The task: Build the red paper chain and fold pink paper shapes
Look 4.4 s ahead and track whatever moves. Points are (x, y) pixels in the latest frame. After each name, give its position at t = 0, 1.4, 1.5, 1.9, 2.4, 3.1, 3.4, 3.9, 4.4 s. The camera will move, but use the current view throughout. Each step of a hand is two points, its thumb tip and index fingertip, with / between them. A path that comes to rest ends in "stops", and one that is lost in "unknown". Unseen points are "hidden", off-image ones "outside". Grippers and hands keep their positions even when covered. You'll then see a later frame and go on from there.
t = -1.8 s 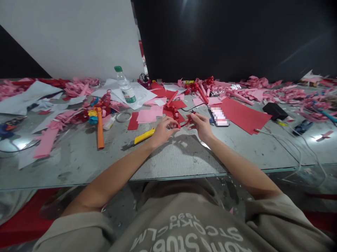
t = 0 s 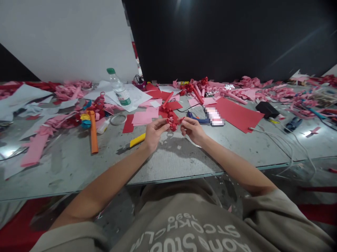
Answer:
red paper chain: (173, 123) (174, 127) (174, 128) (173, 128) (174, 129) stops
left hand: (170, 125)/(169, 120) (176, 128)/(171, 125) (174, 127)/(171, 125) (171, 126)/(171, 124) (171, 127)/(174, 126) (172, 128)/(176, 127) stops
right hand: (181, 121)/(177, 121) (178, 123)/(177, 122) (178, 124)/(176, 123) (178, 125)/(175, 125) (177, 126)/(175, 127) (176, 127)/(176, 126) (175, 129)/(176, 129) stops

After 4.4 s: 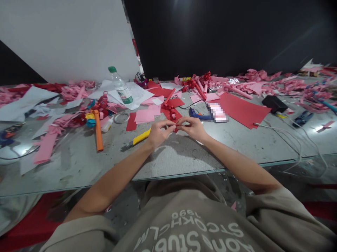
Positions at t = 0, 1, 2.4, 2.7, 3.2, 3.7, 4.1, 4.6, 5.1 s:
left hand: (176, 126)/(176, 126) (175, 129)/(172, 125) (176, 129)/(172, 127) (177, 131)/(173, 129) (178, 130)/(174, 128) (180, 133)/(178, 129) (180, 131)/(178, 129) (175, 126)/(173, 126) (176, 127)/(174, 126)
right hand: (176, 127)/(178, 127) (175, 129)/(176, 129) (177, 126)/(177, 130) (175, 128)/(181, 132) (175, 129)/(181, 132) (178, 127)/(182, 129) (178, 128)/(183, 130) (184, 118)/(184, 121) (197, 120)/(198, 114)

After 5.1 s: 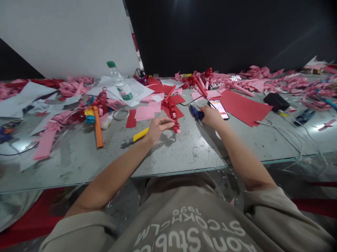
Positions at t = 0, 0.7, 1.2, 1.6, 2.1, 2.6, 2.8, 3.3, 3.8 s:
blue hot glue gun: (197, 113) (193, 113) (191, 119) (189, 121) (189, 122) (190, 123) stops
right hand: (198, 117)/(199, 112) (188, 121)/(191, 120) (188, 128)/(196, 125) (187, 129)/(196, 126) (187, 129)/(200, 125) (187, 127)/(199, 125) (186, 127)/(201, 125) (186, 125)/(202, 124) (185, 126)/(204, 123)

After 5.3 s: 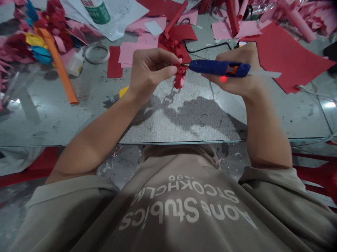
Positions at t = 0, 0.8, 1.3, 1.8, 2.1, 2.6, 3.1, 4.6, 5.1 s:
red paper chain: (180, 76) (181, 75) (182, 73) (187, 75) (187, 76) (187, 79) (185, 76) (187, 79) (178, 71)
blue hot glue gun: (219, 69) (236, 41) (250, 19) (212, 53) (212, 52) (210, 53) (210, 53) (203, 58) (214, 61)
left hand: (182, 71)/(178, 62) (180, 70)/(176, 61) (180, 72)/(176, 62) (186, 76)/(185, 70) (185, 78)/(187, 71) (186, 79)/(189, 76) (185, 71)/(180, 69) (189, 76)/(181, 76) (179, 60)/(171, 62)

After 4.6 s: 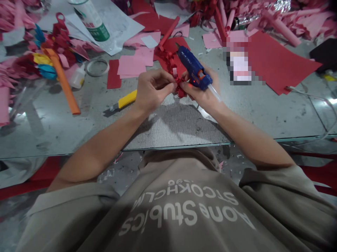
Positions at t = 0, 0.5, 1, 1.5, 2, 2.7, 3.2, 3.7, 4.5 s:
red paper chain: (180, 87) (172, 80) stops
blue hot glue gun: (193, 68) (200, 70) (196, 77) (196, 78) (193, 79) (195, 79) stops
left hand: (181, 85)/(175, 85) (171, 70)/(165, 73) (169, 71)/(163, 71) (170, 71)/(164, 71) (167, 70)/(163, 69) (169, 70)/(164, 68) stops
right hand: (177, 82)/(186, 81) (183, 84)/(193, 89) (183, 89)/(194, 93) (183, 90)/(197, 94) (179, 92)/(196, 95) (182, 88)/(209, 92) (185, 87)/(211, 90) stops

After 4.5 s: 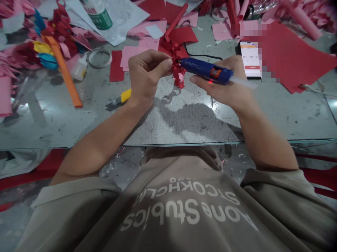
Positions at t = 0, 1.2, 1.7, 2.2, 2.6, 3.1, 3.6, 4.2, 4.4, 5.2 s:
red paper chain: (178, 74) (178, 75) (177, 73) (178, 72) (181, 77) (185, 79) (185, 81) stops
blue hot glue gun: (206, 71) (207, 71) (249, 33) (207, 63) (196, 82) (187, 70) stops
left hand: (177, 60)/(171, 59) (177, 60)/(169, 61) (175, 59)/(166, 59) (174, 60)/(169, 61) (180, 69)/(179, 70) (188, 73)/(185, 77) (187, 73)/(185, 75) (188, 76)/(187, 78) (190, 76)/(187, 79) (189, 75)/(186, 75)
right hand: (191, 80)/(221, 84) (186, 82)/(211, 90) (226, 38)/(228, 66) (196, 79)/(206, 75) (205, 82)/(197, 77) (188, 79)/(185, 79) stops

